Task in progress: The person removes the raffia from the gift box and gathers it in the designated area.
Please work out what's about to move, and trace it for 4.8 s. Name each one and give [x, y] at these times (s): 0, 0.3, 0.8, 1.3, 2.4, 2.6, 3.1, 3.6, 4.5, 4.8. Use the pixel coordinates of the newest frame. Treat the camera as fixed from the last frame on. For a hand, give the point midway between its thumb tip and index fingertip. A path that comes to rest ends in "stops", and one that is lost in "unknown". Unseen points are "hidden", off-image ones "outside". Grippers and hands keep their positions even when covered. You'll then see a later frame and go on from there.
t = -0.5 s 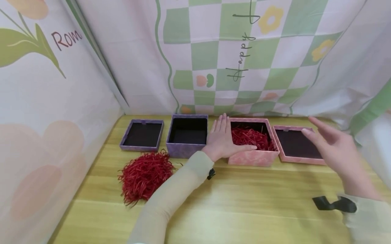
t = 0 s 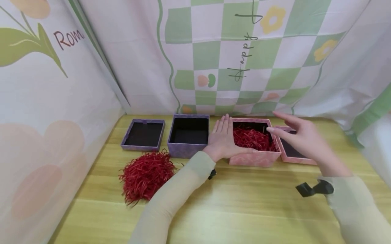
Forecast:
red shredded raffia bunch: [253, 140] [253, 140] [244, 138] [241, 140] [250, 134] [255, 131] [264, 121] [273, 110] [295, 118] [292, 130]
right hand: [279, 120] [256, 127] [247, 139] [247, 143] [255, 131] [260, 126] [270, 112] [279, 101] [305, 115] [302, 127]

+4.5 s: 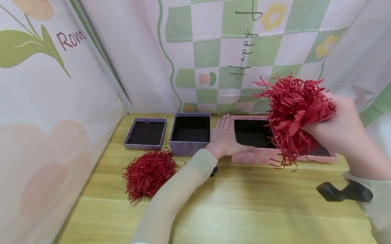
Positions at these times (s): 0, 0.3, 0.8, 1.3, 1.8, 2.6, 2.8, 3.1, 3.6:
red shredded raffia bunch: [295, 115] [293, 127] [272, 161] [267, 183] [261, 188] stops
right hand: [306, 112] [303, 124] [284, 157] [272, 179] [262, 181] [262, 177] [266, 175] [274, 174] [272, 176]

